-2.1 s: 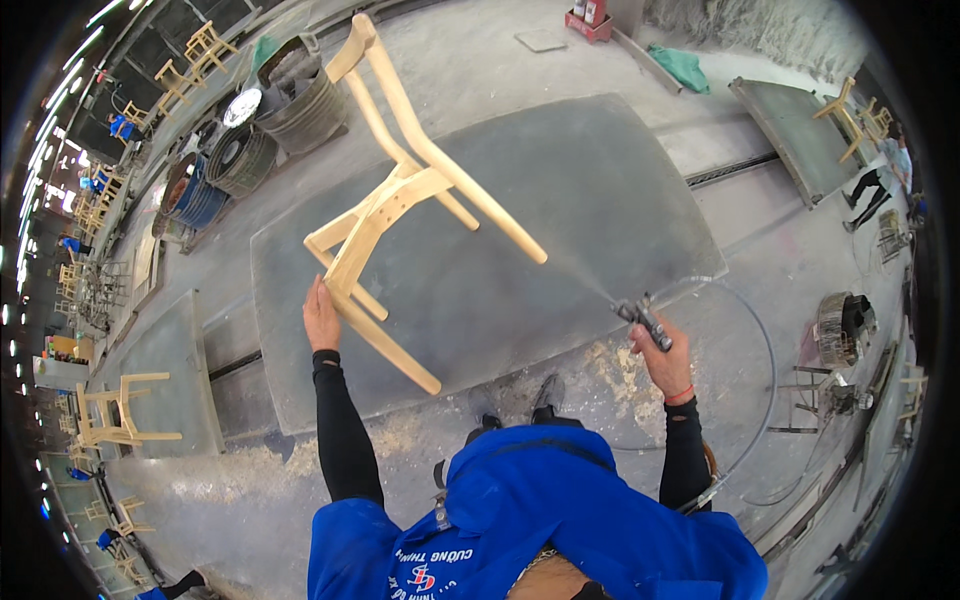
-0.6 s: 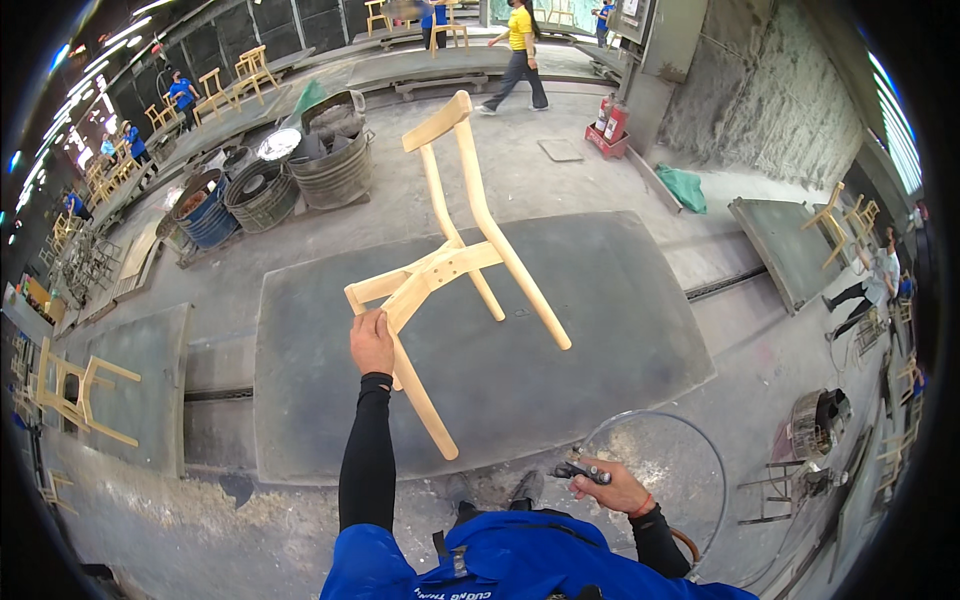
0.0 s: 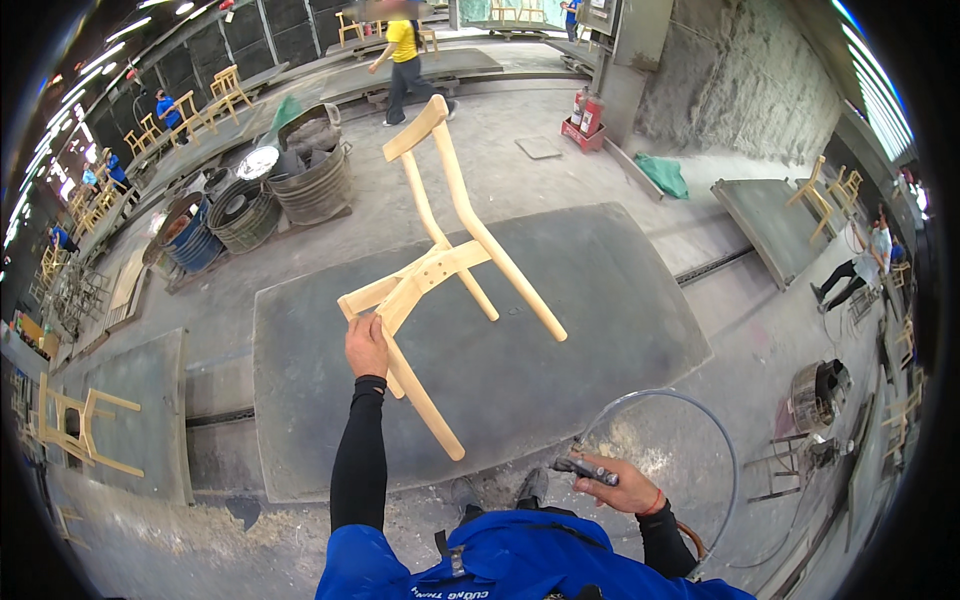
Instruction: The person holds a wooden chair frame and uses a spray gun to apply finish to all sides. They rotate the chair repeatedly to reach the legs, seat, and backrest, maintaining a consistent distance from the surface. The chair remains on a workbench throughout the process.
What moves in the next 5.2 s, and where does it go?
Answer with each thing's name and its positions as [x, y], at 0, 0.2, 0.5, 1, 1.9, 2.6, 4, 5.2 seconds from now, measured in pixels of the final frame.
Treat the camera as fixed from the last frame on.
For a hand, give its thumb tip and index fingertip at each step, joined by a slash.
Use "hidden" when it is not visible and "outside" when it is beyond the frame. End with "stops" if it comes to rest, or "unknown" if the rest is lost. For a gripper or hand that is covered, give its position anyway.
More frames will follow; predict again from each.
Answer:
light wooden chair frame: [427, 270] [426, 270] [427, 270] [432, 269] [463, 256] [458, 258] [474, 250] [489, 258]
metal spray gun with hose: [582, 469] [599, 464] [603, 472] [640, 483] [554, 394] [526, 376] [591, 348] [571, 263]
left hand: [377, 320]/[374, 316] [375, 318]/[372, 314] [379, 315]/[375, 311] [381, 294]/[379, 301] [386, 308]/[374, 304] [378, 306]/[366, 304] [405, 298]/[398, 293] [462, 333]/[455, 328]
right hand: [579, 486]/[573, 460] [597, 478]/[590, 453] [606, 480]/[598, 459] [648, 490]/[635, 478] [549, 399]/[547, 389] [519, 377]/[520, 369] [583, 350]/[586, 342] [562, 270]/[566, 257]

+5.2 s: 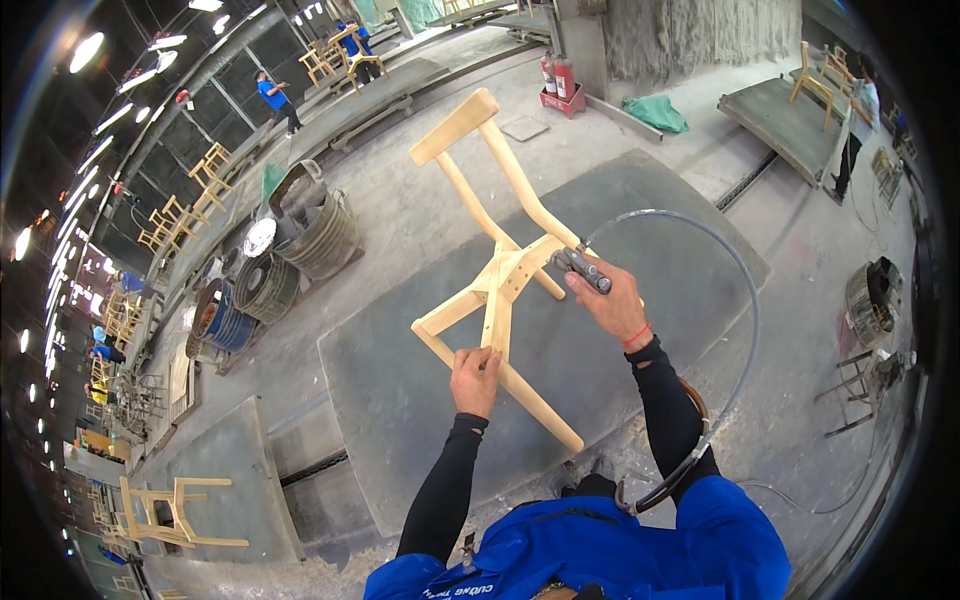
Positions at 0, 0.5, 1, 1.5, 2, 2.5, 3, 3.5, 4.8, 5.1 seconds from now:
light wooden chair frame: [506, 270] [510, 276] [517, 281] [578, 259] [658, 227] [673, 250] [609, 254] [632, 240] stops
metal spray gun with hose: [578, 265] [661, 267] [740, 368] [780, 341] [817, 261] [795, 333] [792, 314] [757, 324] [864, 313] [877, 311]
left hand: [497, 356]/[489, 353] [509, 362]/[501, 357] [500, 362]/[493, 355] [492, 367]/[483, 363] [532, 376]/[518, 372] [577, 414]/[560, 396] [494, 370]/[480, 356] [531, 410]/[507, 397] [584, 422]/[569, 422] [576, 353]/[563, 342]
right hand: [570, 277]/[572, 259] [653, 288]/[659, 252] [735, 377]/[732, 365] [779, 346]/[771, 344] [824, 268]/[808, 262] [794, 334]/[787, 339] [797, 318]/[783, 315] [752, 324]/[750, 335] [884, 324]/[856, 311] [893, 335]/[874, 308]

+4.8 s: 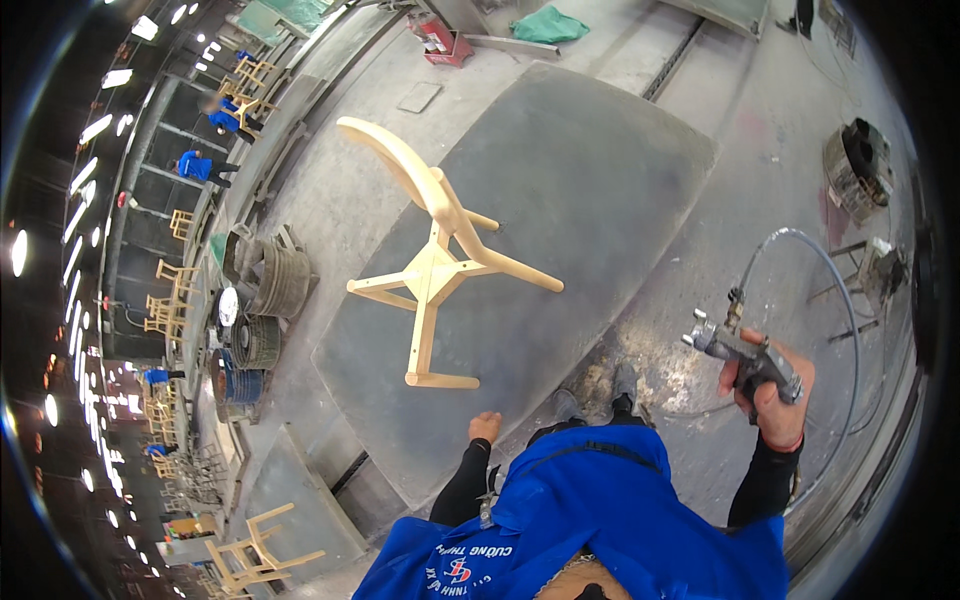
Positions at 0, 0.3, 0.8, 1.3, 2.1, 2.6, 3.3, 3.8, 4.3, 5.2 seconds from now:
light wooden chair frame: [432, 270] [432, 270] [441, 272] [438, 273] [441, 269] [435, 283] [371, 319] [394, 329] [397, 258] [398, 243]
metal spray gun with hose: [741, 351] [728, 396] [704, 460] [732, 421] [568, 293] [652, 457] [640, 396] [644, 397] [603, 432] [602, 452]
left hand: [498, 411]/[491, 410] [458, 361]/[445, 353] [473, 363]/[464, 356] [484, 363]/[471, 347] [490, 355]/[479, 343] [408, 354]/[395, 339] [401, 320]/[374, 307] [363, 320]/[333, 297] [262, 210]/[238, 199] [210, 212]/[200, 194]
right hand: [769, 393]/[740, 330] [730, 471]/[743, 369] [668, 538]/[734, 430] [698, 511]/[763, 365] [529, 393]/[603, 244] [641, 481]/[660, 441] [632, 414]/[633, 392] [635, 409]/[635, 384] [597, 459]/[604, 413] [592, 477]/[605, 436]

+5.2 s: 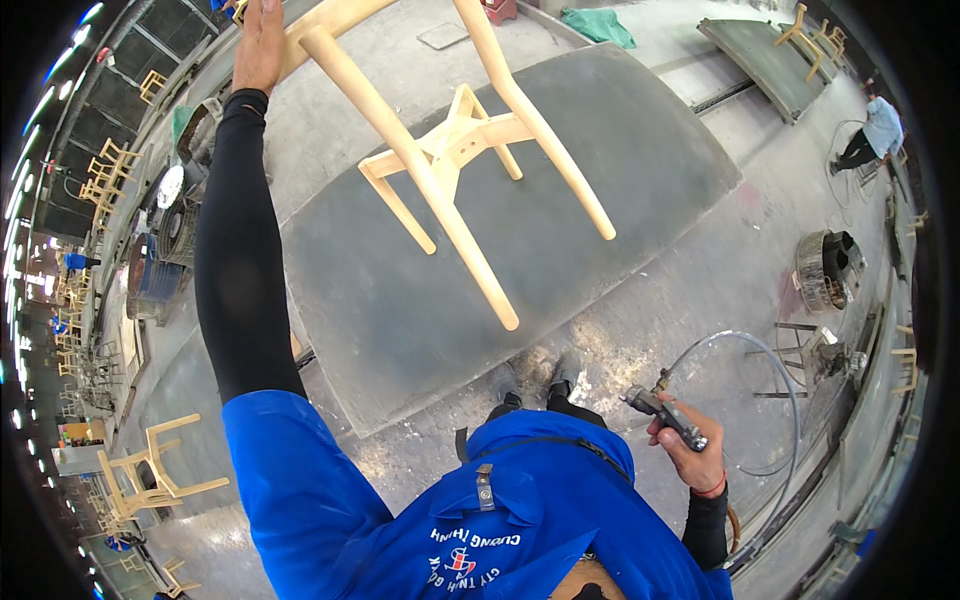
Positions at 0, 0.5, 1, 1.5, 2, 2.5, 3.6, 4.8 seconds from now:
light wooden chair frame: [454, 144] [453, 142] [448, 149] [465, 144] [475, 143] [483, 139] [499, 131] [475, 132]
metal spray gun with hose: [663, 412] [658, 387] [676, 388] [704, 347] [706, 357] [720, 327] [699, 354] [587, 328]
left hand: [269, 6]/outside [262, 9]/outside [244, 17]/[248, 3] [267, 22]/[269, 5] [260, 22]/[277, 13] [269, 20]/[285, 15] [365, 6]/outside outside
right hand: [658, 436]/[660, 399] [653, 419]/[660, 370] [682, 453]/[687, 362] [691, 382]/[712, 328] [695, 364]/[706, 346] [713, 348]/[721, 314] [692, 358]/[697, 345] [579, 330]/[584, 322]

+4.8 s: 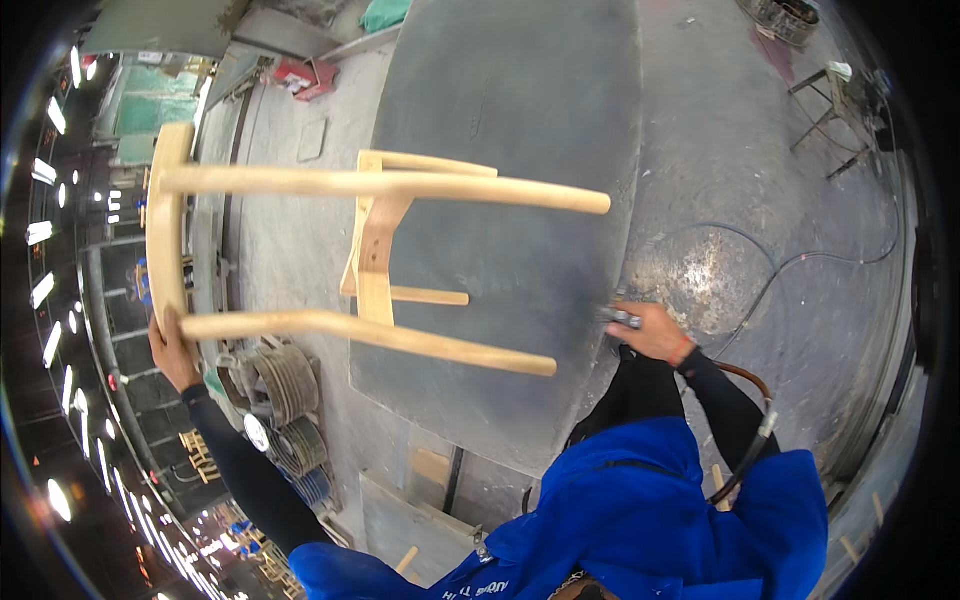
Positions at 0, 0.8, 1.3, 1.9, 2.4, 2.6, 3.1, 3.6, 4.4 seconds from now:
light wooden chair frame: [375, 240] [363, 296] [367, 282] [373, 287] [375, 286] [369, 287] [353, 325] [333, 354] [326, 346]
metal spray gun with hose: [618, 316] [580, 231] [766, 287] [852, 433] [842, 422] [845, 465] [839, 482] [809, 554] [774, 464]
left hand: [165, 314]/[159, 308] [165, 397]/[172, 386] [155, 369]/[157, 361] [151, 352]/[159, 343] [152, 352]/[165, 344] [155, 350]/[164, 341] [164, 345]/[175, 340] [165, 335]/[176, 330] [183, 251]/[178, 264]
right hand: [610, 328]/[612, 310] [573, 250]/[575, 217] [770, 302]/[754, 300] [858, 471]/[839, 420] [838, 446]/[831, 430] [845, 512]/[830, 455] [842, 555]/[843, 423] unknown

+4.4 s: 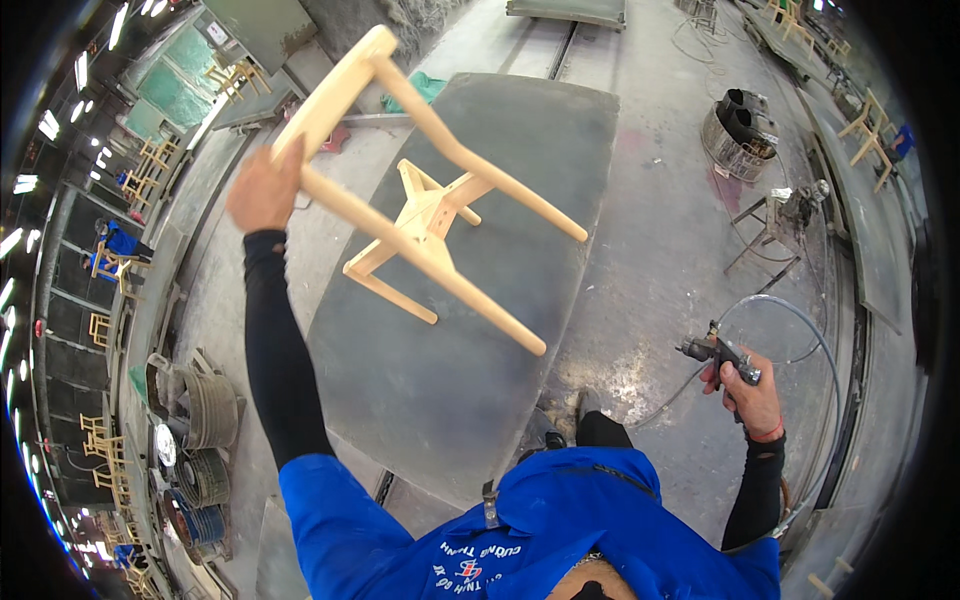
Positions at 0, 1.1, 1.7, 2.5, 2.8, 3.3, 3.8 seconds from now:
light wooden chair frame: [426, 214] [554, 186] [551, 185] [579, 175] [557, 180] [504, 202] [495, 200]
metal spray gun with hose: [717, 354] [660, 319] [729, 327] [742, 303] [745, 296] [735, 284] [684, 293]
left hand: [301, 142]/[271, 158] [403, 247]/[375, 240] [241, 326]/[260, 287] [342, 231]/[343, 221] [380, 203]/[364, 225] [255, 233]/[277, 267] [256, 226]/[275, 260]
right hand: [723, 363]/[711, 351] [660, 334]/[649, 312] [748, 351]/[719, 313] [753, 317]/[735, 298] [755, 313]/[739, 288] [748, 302]/[725, 276] [682, 294]/[672, 300]

